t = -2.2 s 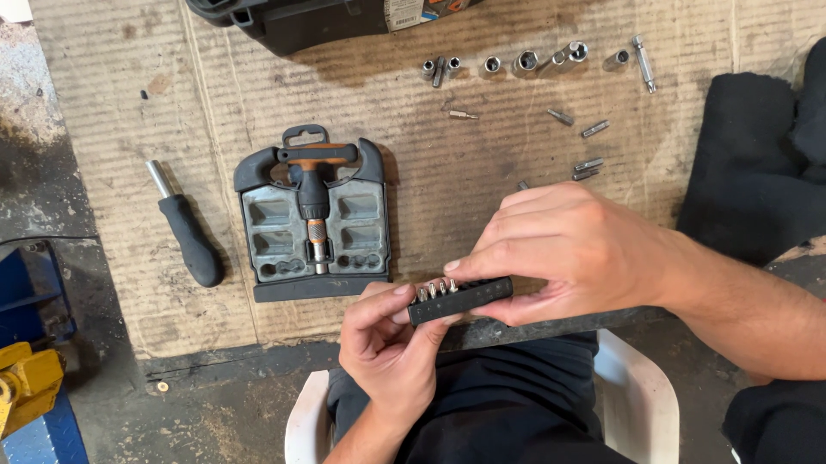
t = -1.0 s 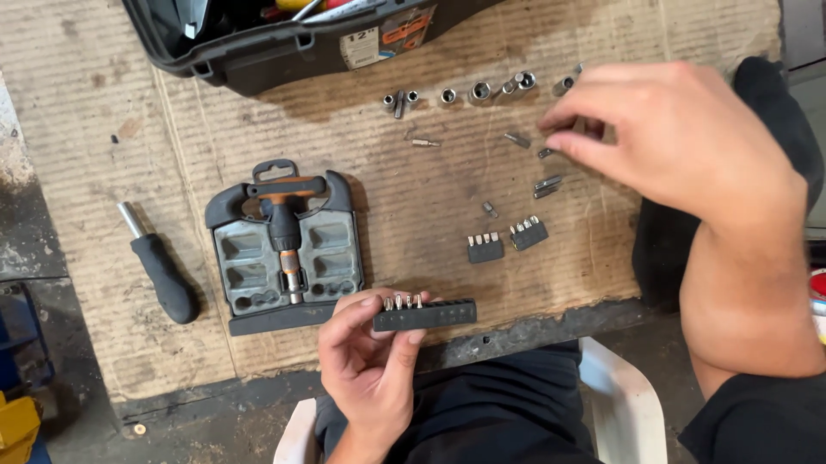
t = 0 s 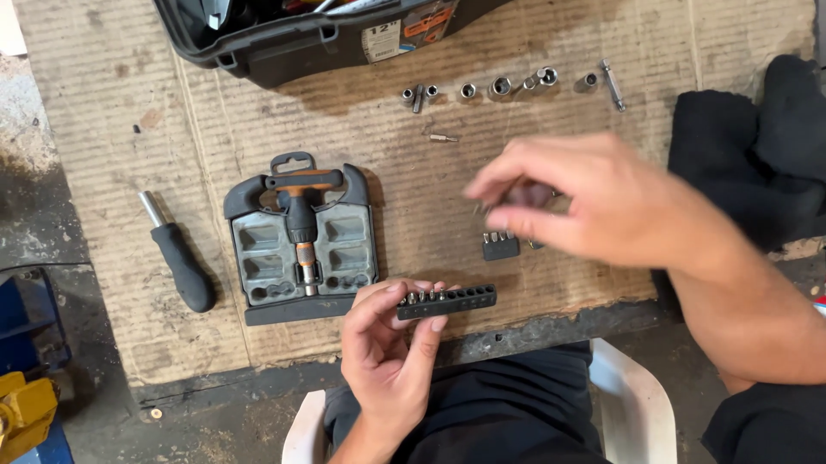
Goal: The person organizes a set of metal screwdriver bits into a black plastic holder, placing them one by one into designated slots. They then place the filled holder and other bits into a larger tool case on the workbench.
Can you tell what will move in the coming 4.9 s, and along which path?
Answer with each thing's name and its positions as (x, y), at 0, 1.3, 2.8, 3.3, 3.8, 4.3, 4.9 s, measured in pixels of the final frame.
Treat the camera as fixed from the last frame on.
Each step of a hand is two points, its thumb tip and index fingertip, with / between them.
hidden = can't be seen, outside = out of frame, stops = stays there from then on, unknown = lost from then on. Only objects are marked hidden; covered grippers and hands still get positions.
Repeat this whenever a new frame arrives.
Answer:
dark steel screwdriver bit: (480, 208) (440, 293) (431, 294) (438, 287) stops
shiny pointed screwdriver bit: (441, 138) (441, 138) (441, 138) (441, 138) (449, 249) (453, 281) (454, 290)
silver screwdriver bit: (422, 296) (414, 299) (405, 300) (410, 299) (410, 295) stops
silver screwdriver bit: (432, 295) (425, 297) (415, 296) (419, 295) stops
left hand: (435, 319)/(398, 293) (429, 322)/(390, 296) (417, 321)/(382, 301) (420, 323)/(389, 300) (416, 322)/(389, 291) (420, 321)/(389, 289) (409, 319)/(383, 272)
right hand: (495, 221)/(478, 195) (444, 299)/(434, 289) (433, 322)/(433, 286) (450, 159)/(449, 126) (458, 251)/(453, 240) (465, 281)/(448, 259) (469, 290)/(445, 241)

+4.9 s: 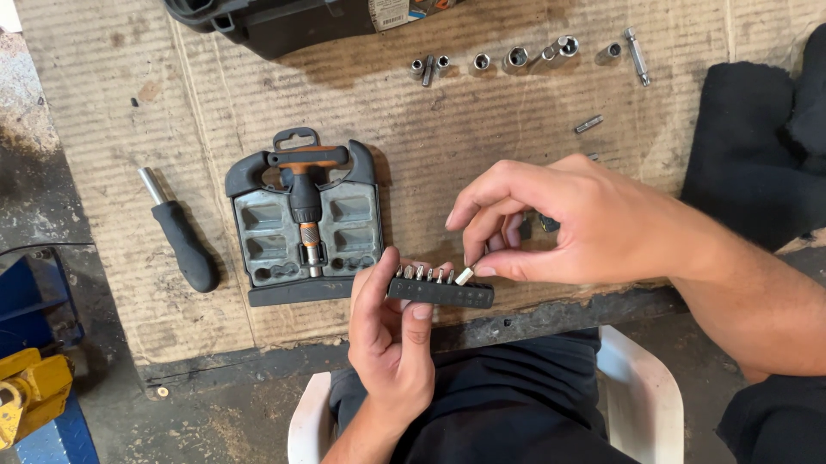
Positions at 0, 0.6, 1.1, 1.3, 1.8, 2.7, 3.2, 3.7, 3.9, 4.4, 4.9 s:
shiny pointed screwdriver bit: (465, 275) (469, 277) (468, 279) (469, 280) (471, 283) (457, 284) (457, 281) (445, 274) (444, 276) (449, 279) (451, 281)
silver screwdriver bit: (419, 272) (426, 271) (427, 271) (427, 272) (431, 274) (419, 275) (419, 275) (404, 279) (406, 280) stops
left hand: (417, 303)/(390, 255) (419, 307)/(399, 261) (421, 306)/(393, 257) (422, 306)/(392, 254) (424, 308)/(408, 262) (414, 310)/(395, 275) (415, 308)/(395, 275) (407, 305)/(379, 282) (408, 305)/(380, 283) (412, 307)/(387, 283) (413, 308)/(387, 286)
right hand: (481, 274)/(456, 223) (484, 278)/(457, 220) (485, 278)/(457, 221) (484, 278)/(458, 224) (486, 278)/(457, 237) (464, 285)/(452, 217) (466, 287)/(450, 223) (431, 323)/(452, 255) (425, 307)/(456, 253) (437, 300)/(458, 254) (439, 295)/(461, 263)

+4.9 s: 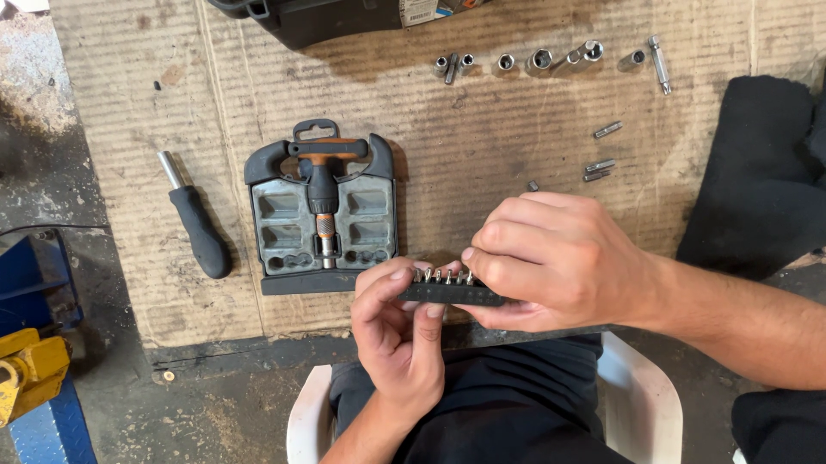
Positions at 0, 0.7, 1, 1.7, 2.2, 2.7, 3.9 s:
black plastic bit holder strip: (452, 294) (451, 295) (452, 295) (453, 294) (461, 290) (470, 277) (478, 257)
dark steel screwdriver bit: (460, 277) (459, 279) (457, 278) (459, 275) (465, 272) hidden (470, 245)
shiny pointed screwdriver bit: (470, 277) (469, 279) (467, 276) (470, 276) (475, 269) hidden (484, 237)
silver screwdriver bit: (427, 275) (428, 275) (426, 276) (427, 277) (434, 276) (445, 270) hidden
silver screwdriver bit: (438, 276) (438, 276) (436, 276) (438, 276) (444, 275) (454, 267) (456, 255)
left hand: (427, 303)/(403, 279) (427, 303)/(403, 280) (427, 303)/(400, 282) (429, 303)/(404, 284) (435, 303)/(409, 285) (450, 302)/(423, 277) (450, 292)/(421, 266)
right hand: (455, 290)/(478, 259) (456, 295)/(483, 269) (452, 309)/(479, 263) (457, 307)/(479, 261) (451, 315)/(457, 241) (456, 276)/(450, 253) (469, 298)/(450, 199)

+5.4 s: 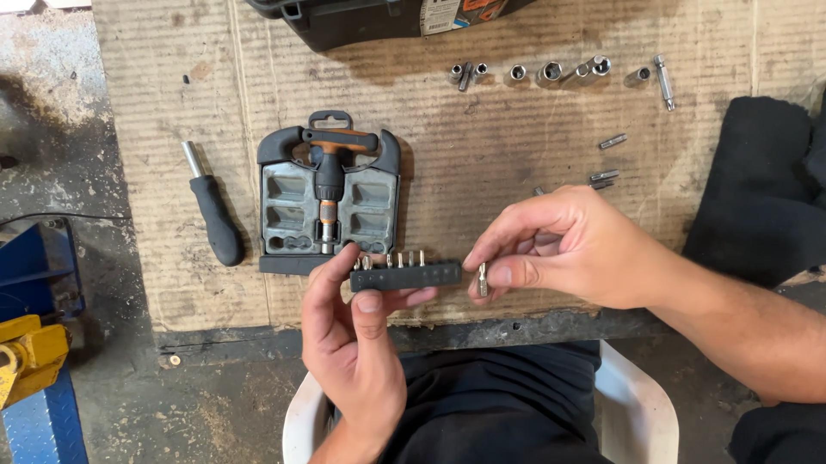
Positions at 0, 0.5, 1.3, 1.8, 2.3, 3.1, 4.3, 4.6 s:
black plastic bit holder strip: (407, 276) (433, 279) (434, 296) (435, 294) (426, 282) (432, 277) (487, 251) (475, 248)
dark steel screwdriver bit: (410, 259) (441, 268) (441, 279) (440, 277) (431, 264) (437, 262) (486, 239) (473, 236)
shiny pointed screwdriver bit: (421, 258) (452, 269) (451, 279) (451, 276) (443, 263) (449, 261) (497, 237) (484, 234)
silver screwdriver bit: (483, 280) (475, 267) (482, 275) (483, 275) (477, 263) (483, 262) (508, 236) (514, 230)
silver screwdriver bit: (388, 260) (420, 263) (419, 278) (419, 278) (408, 264) (415, 263) (466, 245) (452, 242)
left hand: (361, 299)/(351, 252) (454, 298)/(389, 243) (456, 311)/(387, 277) (457, 309)/(381, 283) (449, 297)/(375, 265) (435, 291)/(358, 245) (472, 280)/(441, 233) (457, 271)/(419, 222)
right hand: (488, 280)/(472, 269) (484, 263)/(472, 256) (485, 266)/(473, 271) (487, 267)/(477, 272) (470, 319)/(481, 243) (480, 299)/(483, 251) (474, 276)/(458, 217) (479, 272)/(455, 202)

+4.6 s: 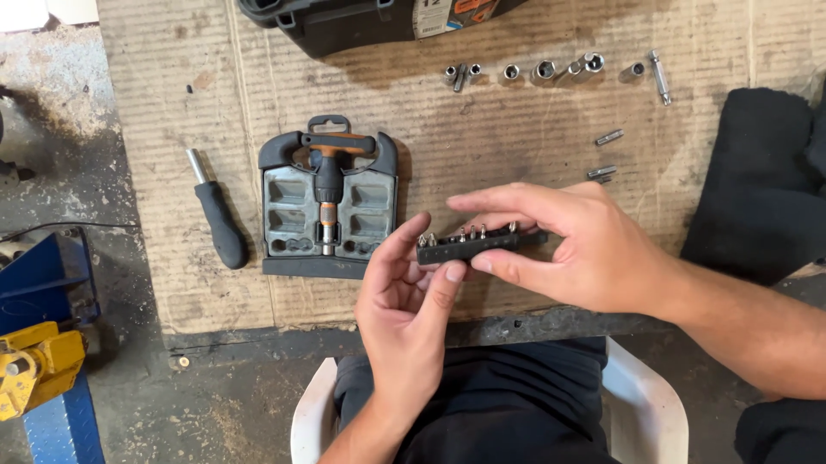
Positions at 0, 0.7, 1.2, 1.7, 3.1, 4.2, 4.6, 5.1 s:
black plastic bit holder strip: (475, 245) (489, 219) (483, 246) (490, 250) (476, 254) (480, 256) (495, 241) (522, 246)
dark steel screwdriver bit: (472, 233) (493, 201) (482, 234) hidden hidden hidden hidden hidden
shiny pointed screwdriver bit: (483, 231) (504, 200) (491, 227) hidden hidden hidden hidden hidden
silver screwdriver bit: (512, 227) (535, 198) (516, 210) (506, 219) (498, 209) (506, 215) (523, 202) (565, 216)
silver screwdriver bit: (452, 240) (437, 264) hidden hidden (482, 230) (491, 237) hidden hidden
left hand: (457, 268)/(419, 221) (435, 282)/(434, 237) (417, 279)/(417, 267) (488, 224)/(495, 213) (471, 225)/(470, 211) (487, 227)/(486, 214) (494, 216)/(494, 184) (536, 211)/(526, 224)
right hand: (479, 269)/(454, 200) (497, 238)/(475, 184) (492, 260)/(464, 203) (489, 273)/(488, 184) (496, 269)/(513, 205) (498, 274)/(528, 215) (504, 261)/(547, 203) (529, 276)/(600, 219)

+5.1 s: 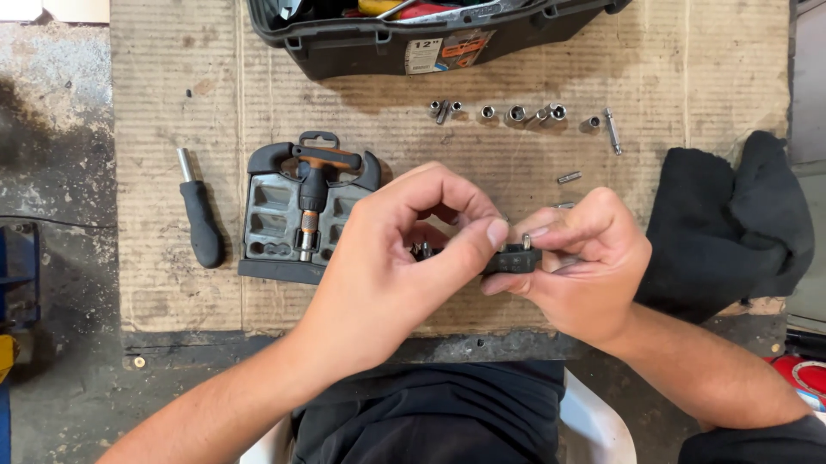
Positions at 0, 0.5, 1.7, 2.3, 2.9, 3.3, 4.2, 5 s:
black plastic bit holder strip: (488, 262) (481, 261) (486, 229) (498, 206) (504, 227) (514, 226) (484, 203) (472, 213)
silver screwdriver bit: (527, 241) (527, 241) (489, 204) (483, 208) hidden hidden (468, 177) (479, 185)
silver screwdriver bit: hidden hidden (478, 221) (493, 224) hidden hidden (484, 179) hidden
left hand: (500, 227)/(490, 238) (500, 235)/(490, 250) (466, 230)/(479, 212) (476, 217)/(480, 185) (459, 206)/(468, 213) (477, 189)/(484, 203) (452, 177)/(459, 167) (463, 185)/(483, 171)
right hand: (493, 293)/(557, 245) (495, 292)/(558, 246) (496, 236)/(530, 182) (514, 218)/(518, 195) (478, 240)/(507, 195) (484, 236)/(516, 188) (500, 202)/(503, 153) (487, 216)/(500, 173)

